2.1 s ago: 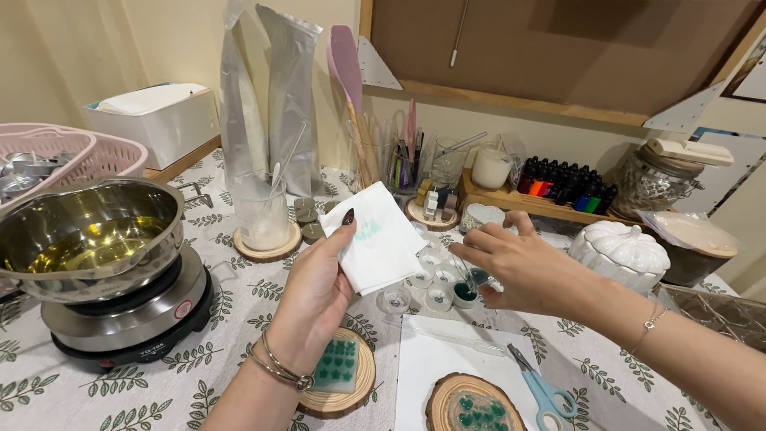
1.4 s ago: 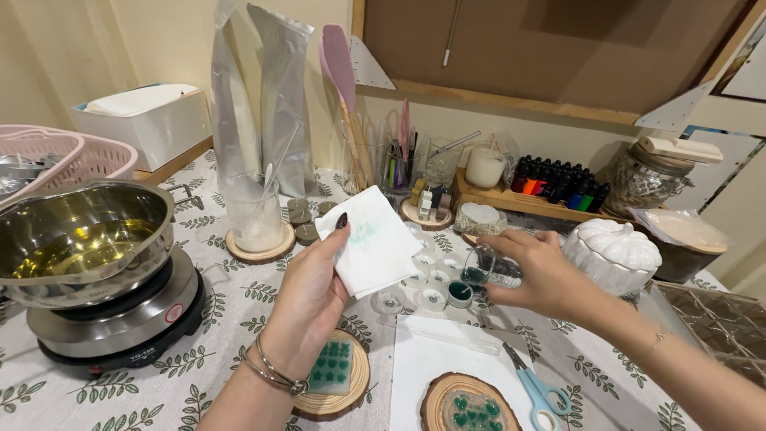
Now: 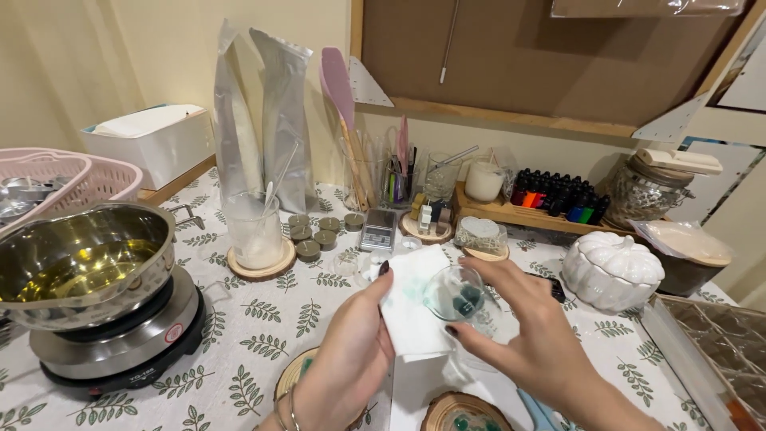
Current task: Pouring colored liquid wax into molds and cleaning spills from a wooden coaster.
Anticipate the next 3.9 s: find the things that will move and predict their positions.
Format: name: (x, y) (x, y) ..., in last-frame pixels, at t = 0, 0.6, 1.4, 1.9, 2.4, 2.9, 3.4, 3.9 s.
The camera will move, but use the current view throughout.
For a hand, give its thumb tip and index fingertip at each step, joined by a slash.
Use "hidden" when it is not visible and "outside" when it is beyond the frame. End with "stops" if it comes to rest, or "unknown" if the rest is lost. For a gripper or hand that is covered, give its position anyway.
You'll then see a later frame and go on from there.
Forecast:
white tissue with green stain: (414, 304) (450, 318) (448, 303) (306, 375) outside outside outside outside
small clear glass beaker: (457, 297) (488, 286) (480, 290) (415, 248) (298, 295) (308, 299) stops
bark-edged coaster with heart-shaped mold: (464, 418) (464, 418) (464, 418) (464, 418) (464, 418) (464, 418) (464, 418) outside
left hand: (386, 274)/(421, 276) (408, 289)/(448, 290) (400, 275)/(430, 281) (278, 343)/(323, 305) outside outside/(196, 403) outside/(163, 404) outside/(256, 370)
right hand: (457, 332)/(465, 261) (479, 310)/(515, 262) (478, 317)/(485, 256) (417, 279)/(419, 229) (300, 301)/(301, 257) (352, 294)/(350, 248) (495, 417)/(474, 353) outside/(468, 376)

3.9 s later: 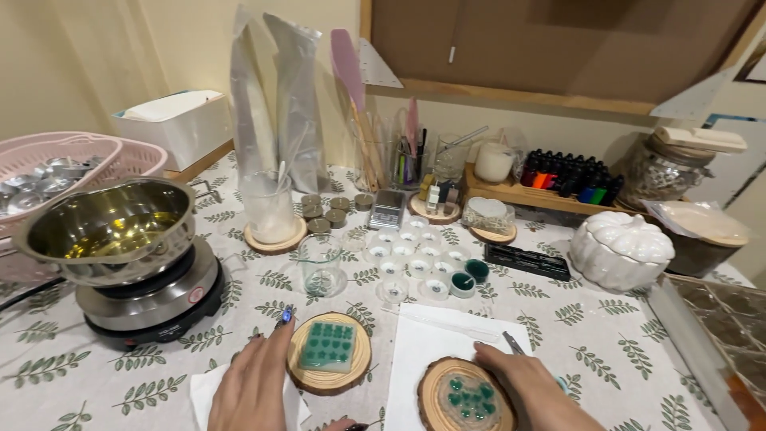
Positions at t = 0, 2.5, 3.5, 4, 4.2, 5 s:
bark-edged coaster with heart-shaped mold: (467, 400) (554, 303) stops
light wooden coaster with square mold: (328, 351) (328, 351) (346, 354) (434, 344) (491, 346) (619, 375)
right hand: (478, 413)/(478, 343) (451, 359)/(451, 279) (354, 406)/(361, 297) (444, 398)/(448, 289) (499, 399)/(508, 293) (626, 420)/(639, 328)

